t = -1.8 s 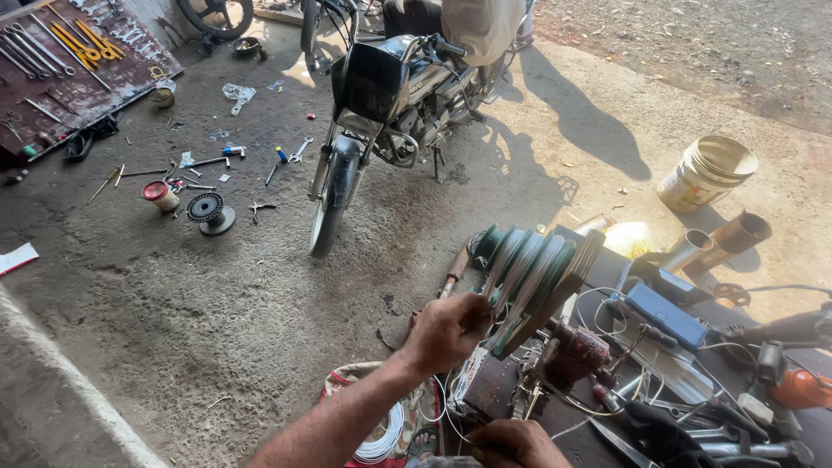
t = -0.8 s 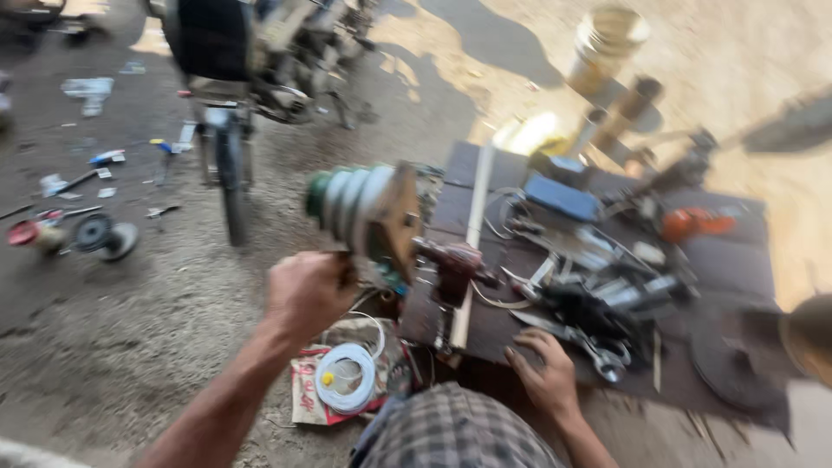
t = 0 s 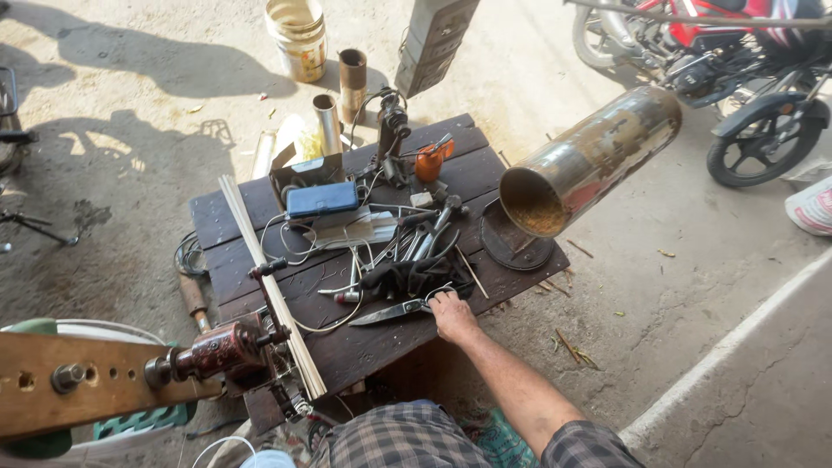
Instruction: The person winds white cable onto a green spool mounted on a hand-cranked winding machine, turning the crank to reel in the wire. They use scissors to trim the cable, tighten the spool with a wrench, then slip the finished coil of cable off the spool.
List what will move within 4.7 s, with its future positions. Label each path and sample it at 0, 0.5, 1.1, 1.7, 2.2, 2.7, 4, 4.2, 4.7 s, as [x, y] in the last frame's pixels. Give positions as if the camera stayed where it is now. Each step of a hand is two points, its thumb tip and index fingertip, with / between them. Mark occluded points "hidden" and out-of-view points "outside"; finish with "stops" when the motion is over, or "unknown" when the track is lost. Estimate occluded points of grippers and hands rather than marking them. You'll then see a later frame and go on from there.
large metal scissors: [410, 307] [407, 328] [363, 394] outside [113, 463] [293, 442] [405, 306] stops
loose length of white cable: [190, 467] [204, 456] outside outside outside outside [189, 452] [204, 439] [205, 439]
right hand: [436, 313]/[425, 299] [436, 340]/[433, 327] [403, 432]/[414, 418] outside/[286, 458] outside/[245, 447] [331, 444]/[353, 411] [339, 447]/[329, 446] [386, 357]/[383, 353] [404, 308]/[400, 301]

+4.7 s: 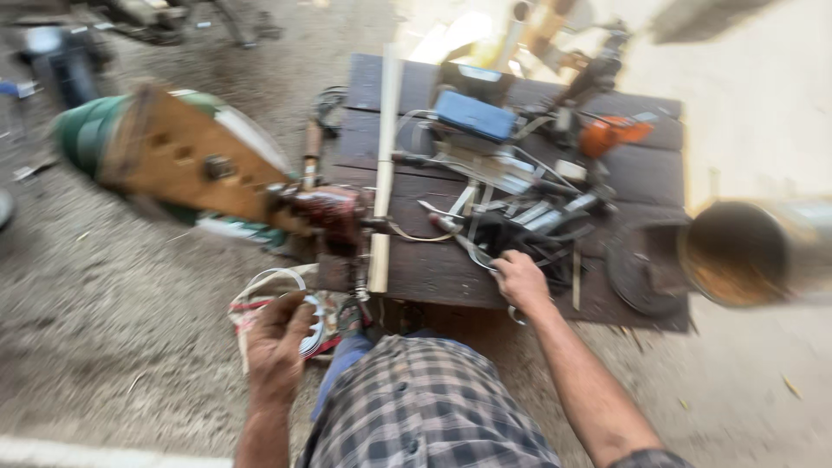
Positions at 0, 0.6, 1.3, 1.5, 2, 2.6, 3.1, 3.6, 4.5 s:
steel open-ended wrench: hidden hidden [496, 201] [496, 201] [496, 201] [496, 201] [496, 201] [517, 191] [217, 142]
green stepped spool wound with white cable: [98, 140] [98, 140] [98, 140] [98, 140] [98, 140] [98, 140] [98, 140] [98, 140] [141, 157]
loose length of white cable: [276, 276] [275, 274] [283, 271] [285, 268] [281, 272] [272, 271] [269, 279] [263, 276] [240, 275]
left hand: [307, 309]/[306, 295] [274, 326]/[273, 314] [305, 325]/[305, 316] [311, 324]/[312, 315] [284, 339]/[282, 329] [293, 335]/[294, 326] [283, 332]/[284, 323] [229, 290]/[224, 277] [184, 236]/[230, 180]
right hand: [489, 269]/[489, 260] [515, 211]/[520, 191] [469, 239]/[474, 221] [466, 220]/[471, 214] [532, 215]/[533, 207] [523, 206]/[516, 205] [524, 207]/[513, 204] [537, 193]/[543, 188] [247, 140]/[262, 115]

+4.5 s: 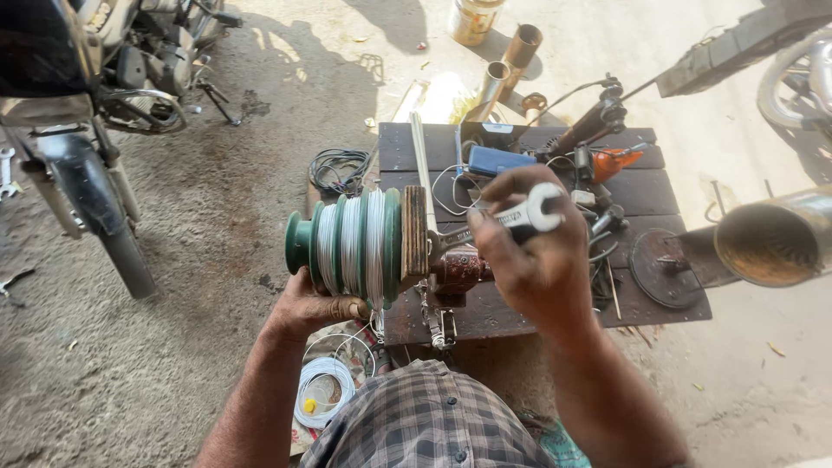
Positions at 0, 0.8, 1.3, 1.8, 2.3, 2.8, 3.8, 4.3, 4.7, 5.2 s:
steel open-ended wrench: [501, 222] [439, 180] [433, 263] [495, 232] [486, 188] [443, 175] [504, 233] [433, 278] [456, 258] [470, 234]
green stepped spool wound with white cable: [347, 244] [348, 241] [344, 235] [342, 233] [343, 233] [339, 234] [335, 231] stops
steel hex nut: hidden hidden hidden hidden hidden hidden [436, 232] [427, 229] [421, 228] [415, 226]
left hand: [358, 310]/[364, 253] [359, 294]/[364, 249] [352, 280]/[359, 247] [352, 276]/[362, 243] [355, 276]/[362, 238] [351, 281]/[359, 244] [349, 278]/[356, 241] [351, 279]/[358, 239] [347, 278]/[354, 234] [342, 279]/[350, 228]
right hand: [480, 217]/[491, 196] [401, 195]/[437, 202] [424, 316]/[428, 311] [529, 255]/[513, 253] [510, 158]/[507, 142] [438, 130]/[441, 114] [527, 211]/[529, 201] [429, 316]/[438, 340] [471, 286]/[482, 295] [489, 242]/[501, 240]

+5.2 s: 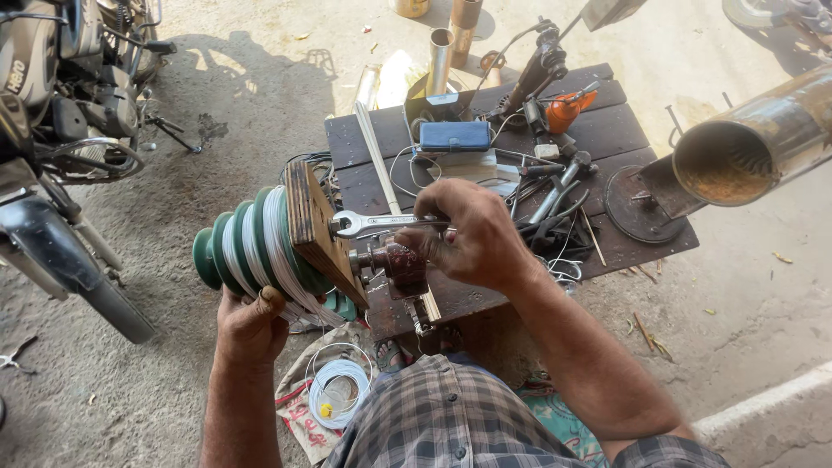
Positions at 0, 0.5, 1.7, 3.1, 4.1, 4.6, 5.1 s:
steel open-ended wrench: [387, 222] [383, 205] [509, 268] [454, 240] stops
right hand: [409, 226]/[427, 220] [387, 210]/[406, 202] [522, 252]/[528, 258] [361, 237]/[354, 222] [358, 236]/[357, 223] [352, 248]/[341, 221] [346, 247]/[344, 221]

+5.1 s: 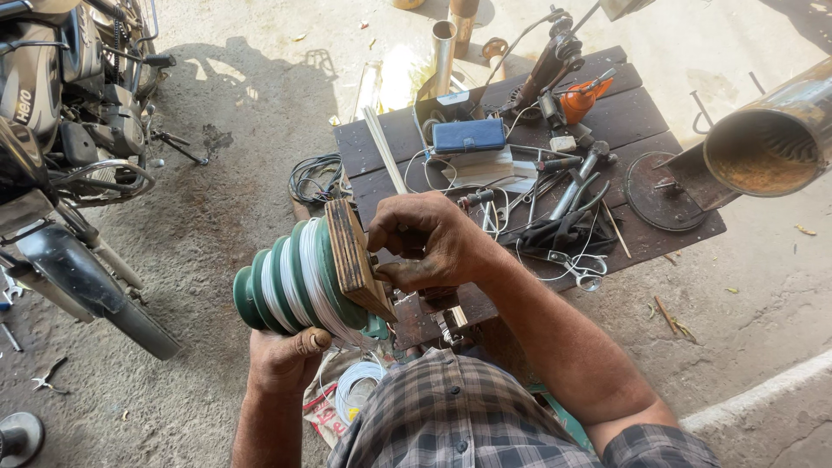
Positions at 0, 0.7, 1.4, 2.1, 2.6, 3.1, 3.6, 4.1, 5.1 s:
green stepped spool wound with white cable: [291, 282] [290, 284] [289, 284] [284, 287] [278, 292] [287, 296] [283, 292] stops
wooden winder arm with holes: [356, 260] [356, 260] [356, 260] [356, 260] [356, 260] [356, 260] [356, 260] [361, 281] [353, 273]
steel hex nut: [374, 261] [374, 262] [375, 262] [374, 262] [502, 291] [483, 288] [478, 289] stops
small metal washer: hidden hidden hidden [376, 263] [502, 292] [486, 289] stops
left hand: [318, 336]/[317, 271] [319, 337]/[316, 272] [316, 337]/[315, 273] [310, 336]/[309, 275] [308, 345]/[307, 279] [316, 360]/[312, 285] [312, 351]/[309, 280] [312, 349]/[311, 275] [300, 347]/[298, 269]
right hand: [379, 277]/[375, 251] [388, 281]/[371, 245] [387, 278]/[374, 245] [380, 278]/[371, 245] [487, 303]/[494, 288] [473, 298]/[475, 280] [407, 278]/[395, 215] [359, 253]/[311, 270] [358, 250]/[311, 252]

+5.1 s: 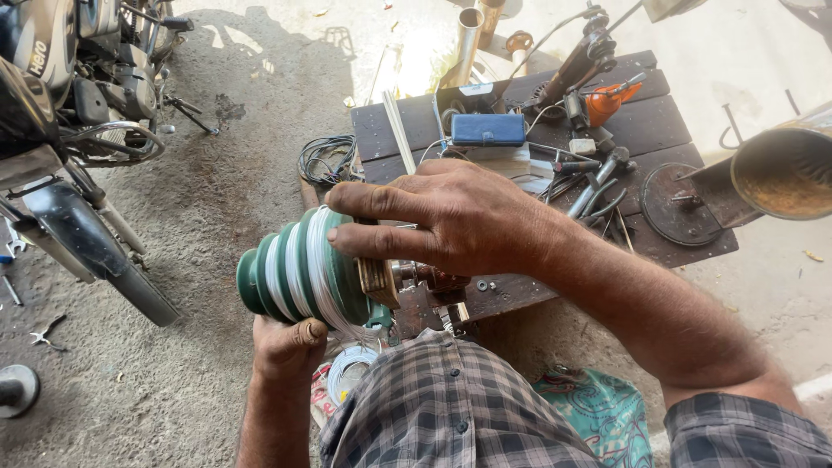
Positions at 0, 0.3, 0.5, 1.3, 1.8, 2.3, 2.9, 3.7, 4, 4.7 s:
green stepped spool wound with white cable: [296, 270] [291, 276] [280, 266] [268, 257] [263, 298] [174, 325] [181, 307] [292, 264] [303, 263] [295, 285]
wooden winder arm with holes: [376, 260] [376, 266] [380, 262] [374, 255] [378, 257] [367, 270] [347, 269] [363, 260] [371, 257] [381, 270]
left hand: [312, 328]/[314, 250] [310, 333]/[310, 259] [276, 319]/[295, 260] [263, 280]/[286, 258] [273, 314]/[285, 297] [211, 356]/[187, 309] [217, 367]/[216, 292] [308, 312]/[319, 266] [325, 310]/[331, 266] [332, 346]/[324, 275]
right hand: [381, 237]/[336, 235] [371, 240]/[330, 242] [376, 240]/[336, 243] [377, 261]/[340, 231] [383, 244]/[349, 227] [376, 241]/[343, 226] [380, 233]/[354, 211] [379, 214]/[347, 213] [383, 228]/[350, 212] [544, 224]/[541, 217]

